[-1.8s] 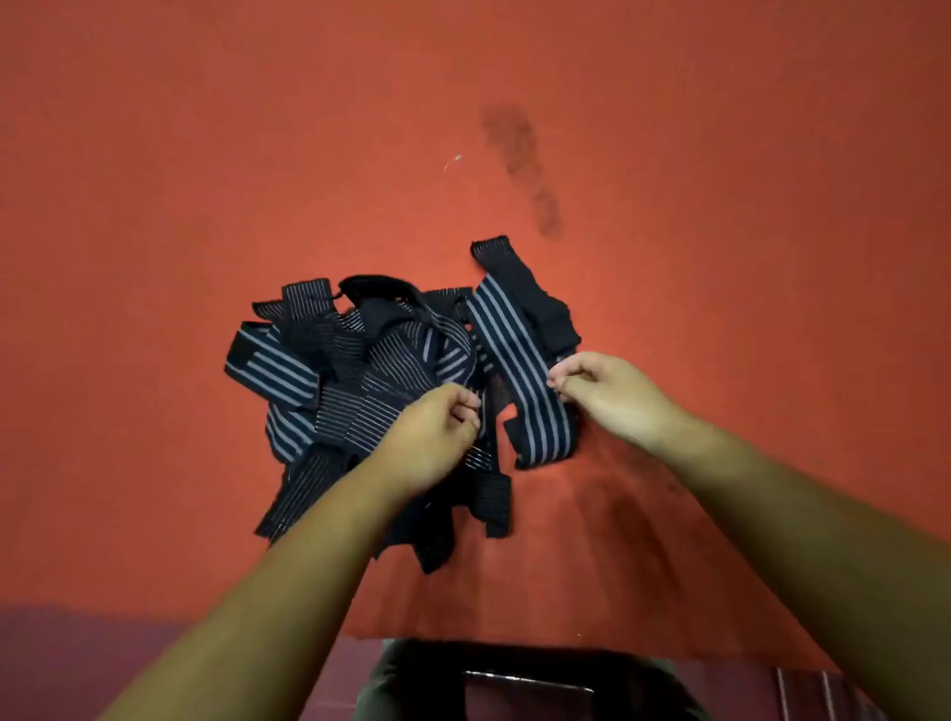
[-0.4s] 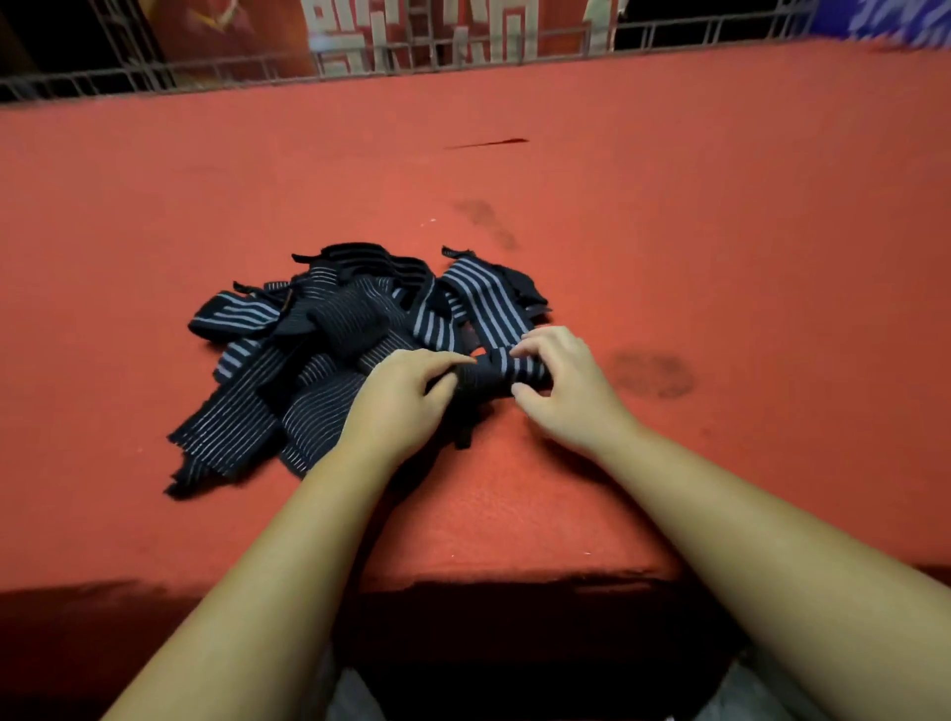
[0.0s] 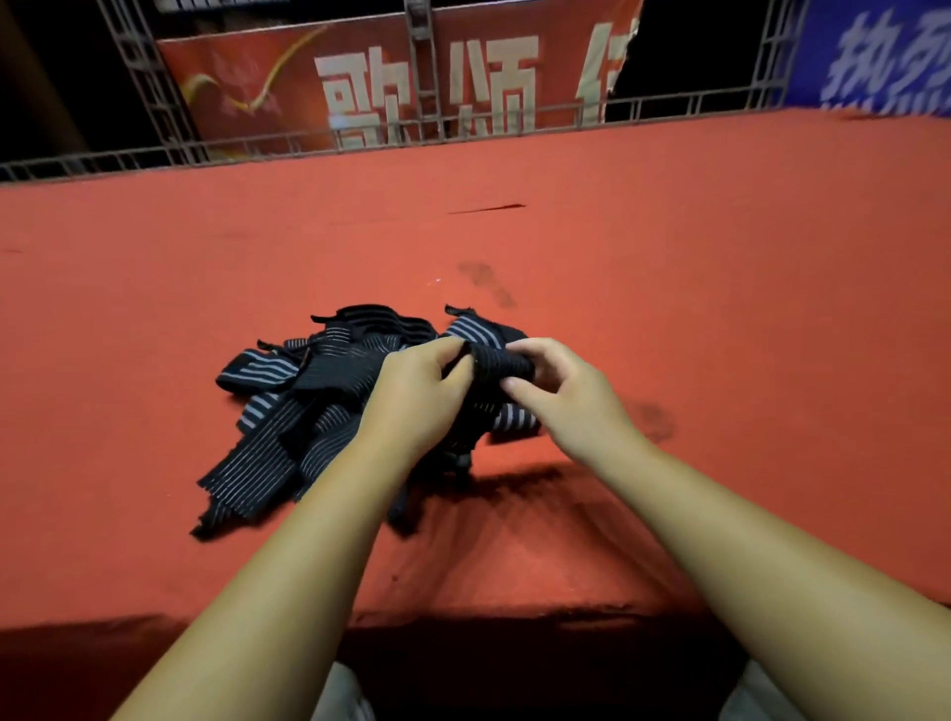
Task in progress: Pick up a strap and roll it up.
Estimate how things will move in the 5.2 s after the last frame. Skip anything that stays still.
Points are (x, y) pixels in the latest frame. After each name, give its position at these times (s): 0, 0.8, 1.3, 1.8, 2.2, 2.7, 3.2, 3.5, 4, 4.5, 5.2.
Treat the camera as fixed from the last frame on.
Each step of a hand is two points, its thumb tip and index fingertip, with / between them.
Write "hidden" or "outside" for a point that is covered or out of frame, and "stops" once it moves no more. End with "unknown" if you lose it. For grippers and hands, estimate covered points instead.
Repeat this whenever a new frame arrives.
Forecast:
black pinstriped strap: (487, 372) (545, 341) (616, 347) (612, 459) (606, 454) (603, 448) (608, 422) (626, 426) (613, 435) (602, 414) (643, 373)
black pinstriped strap: (508, 333) (508, 333) (508, 333) (508, 333) (508, 333) (520, 338) (585, 266) (593, 262) (561, 361) (566, 278) (538, 287)
left hand: (467, 359)/(463, 379) (524, 219)/(542, 244) (594, 347)/(604, 365) (548, 383)/(547, 394) (524, 353)/(525, 350) (518, 311)/(523, 312) (564, 230)/(564, 234) (583, 232)/(583, 240) (581, 297)/(593, 294) (591, 250)/(585, 270) (570, 132)/(561, 111)
right hand: (510, 387)/(508, 352) (579, 218)/(566, 218) (646, 164)/(628, 182) (629, 309)/(617, 320) (620, 340)/(614, 354) (612, 344)/(607, 358) (625, 322)/(617, 320) (648, 310)/(636, 307) (644, 306)/(624, 308) (661, 248)/(635, 254) (654, 175)/(629, 166)

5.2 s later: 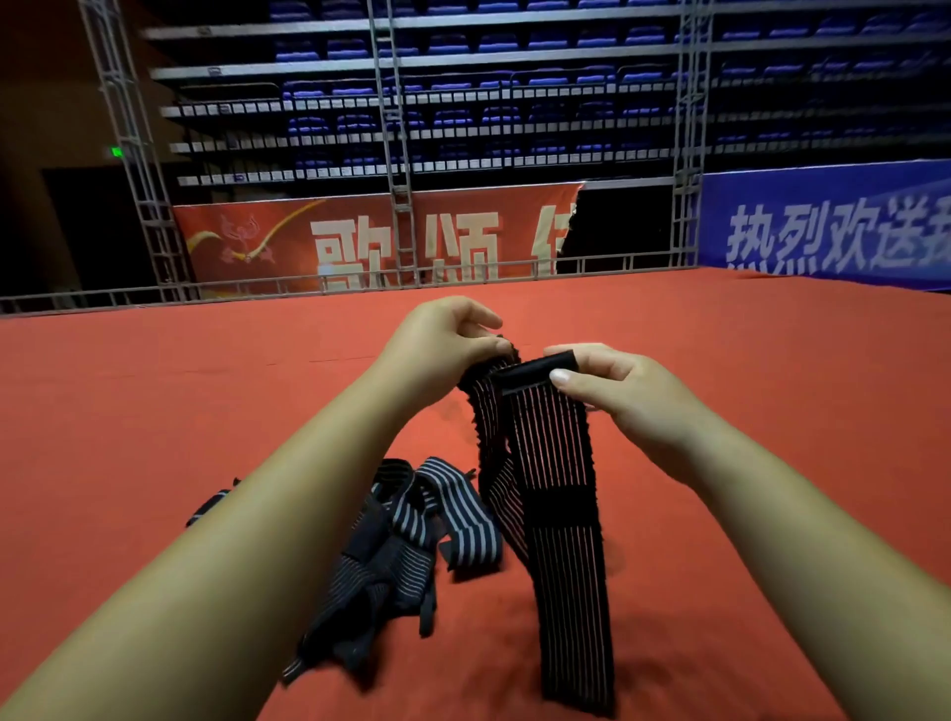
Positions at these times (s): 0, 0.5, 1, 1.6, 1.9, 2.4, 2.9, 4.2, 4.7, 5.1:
black pinstriped strap: (562, 520) (526, 483) (511, 452) (508, 450) (508, 453) (486, 456) (488, 468) (484, 636) stops
black pinstriped strap: (492, 439) (483, 556) hidden hidden hidden hidden hidden hidden hidden hidden
left hand: (504, 343)/(498, 327) (473, 319)/(485, 318) (469, 332)/(477, 326) (465, 318)/(477, 317) (471, 347)/(479, 331) (465, 325)/(468, 312) (471, 346)/(478, 352) (449, 515)/(458, 508) (456, 530)/(462, 522) (457, 527)/(461, 516)
right hand: (560, 374)/(544, 366) (529, 352)/(514, 349) (525, 345)/(514, 349) (525, 338)/(513, 348) (517, 337)/(511, 351) (511, 331)/(505, 329) (516, 344)/(513, 358) (486, 519)/(478, 506) (487, 517)/(484, 513) (491, 523)/(486, 515)

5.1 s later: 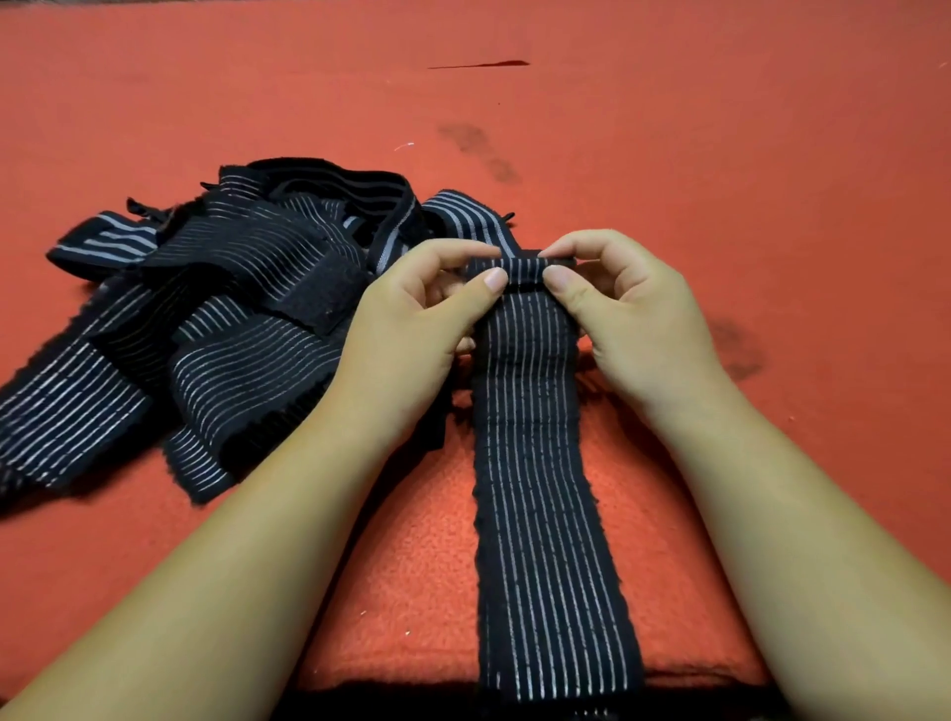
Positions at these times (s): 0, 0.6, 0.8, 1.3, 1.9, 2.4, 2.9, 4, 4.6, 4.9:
black pinstriped strap: (533, 461) (541, 475) (537, 472) (541, 472) (539, 472) (541, 471) (540, 443) (557, 430) (553, 420) (563, 404)
left hand: (491, 282)/(499, 262) (501, 286)/(494, 271) (497, 301)/(489, 274) (492, 290)/(503, 269) (493, 281)/(494, 270) (494, 284)/(496, 277) (497, 290)/(487, 278) (512, 491)/(474, 522) (519, 466)/(501, 436) (561, 467)/(517, 437)
right hand: (553, 281)/(545, 266) (550, 288)/(546, 263) (550, 294)/(539, 273) (559, 271)/(542, 269) (550, 302)/(545, 270) (556, 292)/(545, 266) (564, 294)/(556, 261) (615, 332)/(617, 292) (615, 309)/(613, 268) (620, 279)/(619, 231)

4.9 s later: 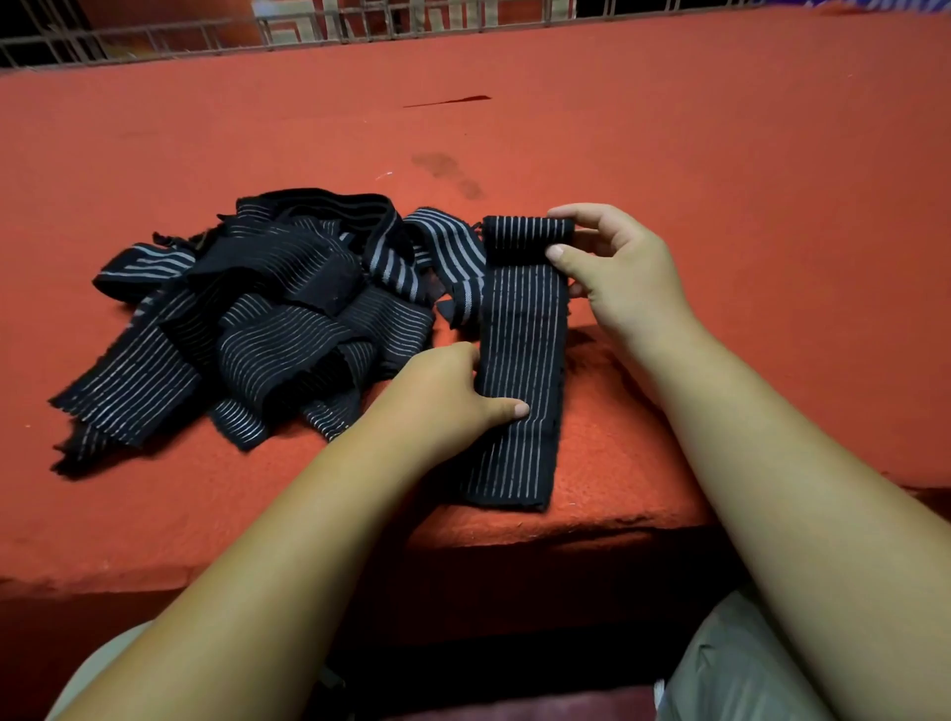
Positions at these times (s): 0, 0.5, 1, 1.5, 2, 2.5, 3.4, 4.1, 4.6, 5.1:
black pinstriped strap: (522, 354) (538, 334) (528, 338) (528, 342) (530, 337) (525, 324) (535, 294) (527, 292) (520, 280) (530, 277)
left hand: (523, 400)/(489, 383) (513, 392)/(516, 366) (502, 230)/(513, 203) (509, 228)/(510, 222) (506, 247)/(505, 221) (511, 244)/(500, 224) (528, 276)/(544, 227) (503, 276)/(520, 253) (508, 262)/(507, 226) (504, 256)/(503, 217)
right hand: (555, 257)/(550, 221) (574, 235)/(574, 196) (550, 251)/(544, 210) (558, 251)/(552, 218) (560, 250)/(556, 217) (568, 246)/(561, 224) (577, 244)/(574, 230) (561, 271)/(571, 235) (565, 244)/(551, 234) (566, 252)/(560, 230)

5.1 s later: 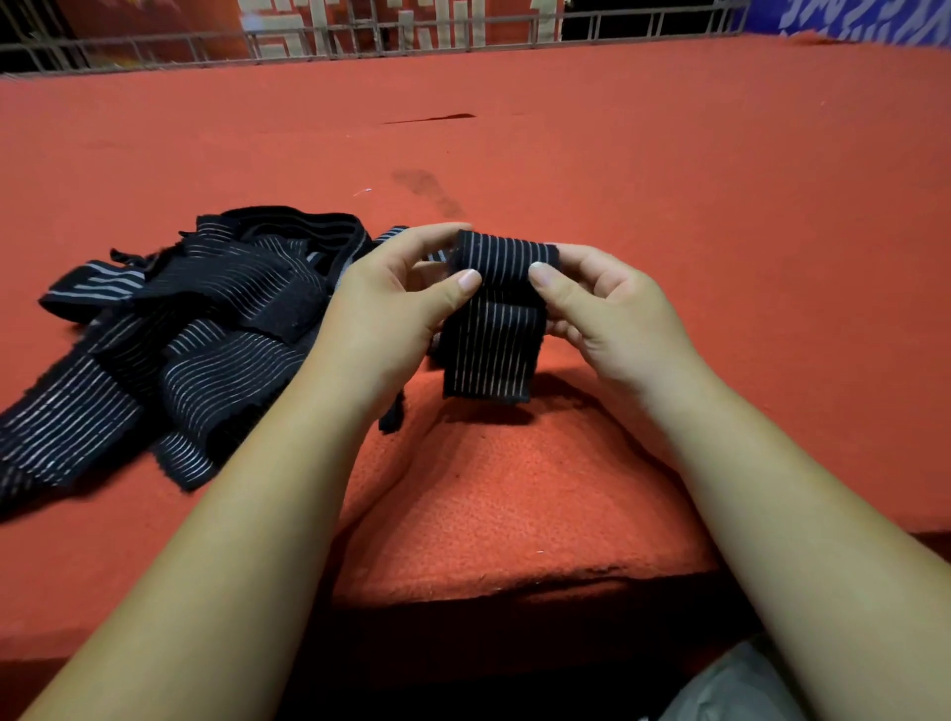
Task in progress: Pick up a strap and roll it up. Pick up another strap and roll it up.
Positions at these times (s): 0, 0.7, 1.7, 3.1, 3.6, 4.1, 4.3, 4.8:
black pinstriped strap: (498, 305) (511, 304) (503, 292) (603, 279) (645, 282) (637, 288) stops
left hand: (470, 284)/(469, 242) (484, 309)/(502, 288) (474, 292)/(479, 268) (579, 289)/(568, 267) (628, 290)/(619, 273) (624, 298)/(596, 280) (597, 311)/(579, 292) (405, 328)/(417, 313)
right hand: (535, 279)/(530, 256) (544, 283)/(556, 258) (545, 281)/(539, 250) (633, 283)/(639, 251) (678, 289)/(671, 269) (690, 308)/(684, 281) (690, 298)/(686, 273) (515, 295)/(492, 283)

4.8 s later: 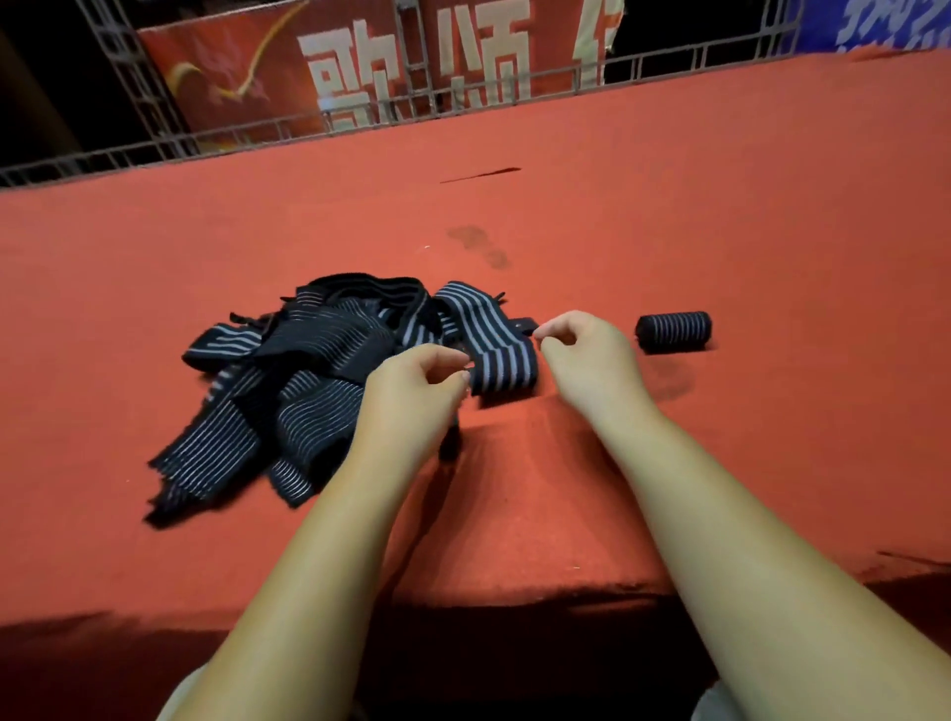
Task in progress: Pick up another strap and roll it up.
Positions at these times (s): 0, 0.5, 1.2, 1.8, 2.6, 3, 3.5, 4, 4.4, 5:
black pinstriped strap: (319, 337) (319, 337) (405, 386) (443, 320) (490, 349) (470, 417) (431, 411) (391, 386) (415, 371) (483, 351)
black strap with wide gray stripes: (223, 345) (223, 345) (223, 345) (223, 345) (275, 336) (286, 326) (286, 326) (264, 342) (222, 353) (237, 356)
left hand: (462, 377)/(471, 365) (384, 420)/(360, 378) (381, 424)/(354, 374) (383, 423)/(348, 366) (363, 351)/(366, 343) (408, 375)/(414, 364) (358, 379)/(378, 359) (366, 360)/(344, 341) (265, 344)/(281, 354) (439, 343)/(454, 327)
right hand: (555, 345)/(534, 336) (426, 401)/(421, 384) (429, 410)/(442, 404) (537, 312)/(525, 327) (578, 341)/(596, 365) (481, 332)/(476, 342) (438, 368)/(426, 367) (417, 385)/(443, 388) (464, 369)/(484, 373) (500, 299)/(513, 319)

